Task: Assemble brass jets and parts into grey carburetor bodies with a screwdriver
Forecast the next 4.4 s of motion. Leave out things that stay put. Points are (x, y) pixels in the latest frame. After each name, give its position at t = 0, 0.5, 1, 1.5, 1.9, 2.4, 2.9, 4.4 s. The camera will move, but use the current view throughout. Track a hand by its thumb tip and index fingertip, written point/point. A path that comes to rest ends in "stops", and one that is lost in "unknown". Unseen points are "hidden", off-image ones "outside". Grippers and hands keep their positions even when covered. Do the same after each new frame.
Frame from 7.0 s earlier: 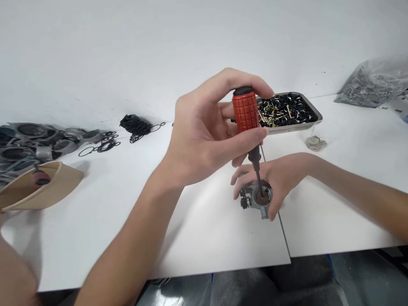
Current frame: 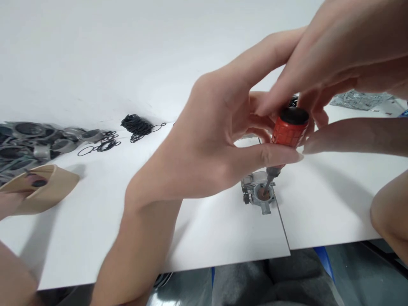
red-handled screwdriver: (285, 142) (284, 142) (282, 139) (278, 143) (284, 139) (275, 148) (269, 142) (278, 145)

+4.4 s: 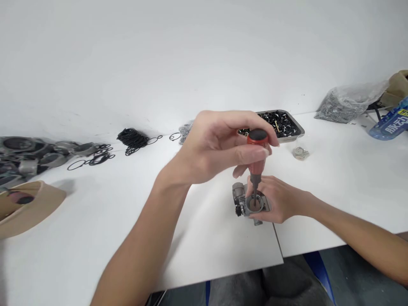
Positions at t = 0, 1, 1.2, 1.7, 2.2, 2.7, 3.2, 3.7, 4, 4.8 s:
red-handled screwdriver: (257, 160) (255, 157) (258, 158) (268, 159) (261, 155) (264, 154) (258, 162) (262, 166) (263, 169) (263, 165)
left hand: (266, 154)/(276, 148) (267, 142)/(270, 137) (277, 144)/(270, 139) (290, 154)/(292, 148) (283, 137)/(277, 133) (285, 137)/(283, 133) (274, 152)/(288, 140) (285, 180)/(267, 152) (278, 171)/(290, 160) (279, 161)/(277, 139)

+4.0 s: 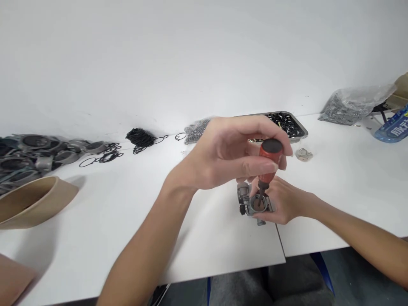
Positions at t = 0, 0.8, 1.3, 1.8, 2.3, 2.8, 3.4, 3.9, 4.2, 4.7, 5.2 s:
red-handled screwdriver: (268, 166) (268, 162) (231, 162) (234, 167) (235, 166) (238, 160) (241, 161) stops
grey carburetor body: (254, 202) (254, 203) (284, 190) (371, 153) (367, 142) stops
left hand: (282, 168)/(294, 158) (284, 158)/(282, 138) (218, 148)/(217, 152) (224, 152)/(224, 155) (225, 152)/(226, 156) (230, 156)/(225, 153) (235, 166)/(234, 162) (236, 169)/(239, 164) stops
right hand: (254, 216)/(254, 200) (253, 217)/(252, 200) (295, 197)/(287, 194) (377, 151)/(375, 146) (374, 141)/(370, 137) (300, 134)/(294, 124) (261, 167)/(259, 169) (260, 170)/(259, 173) stops

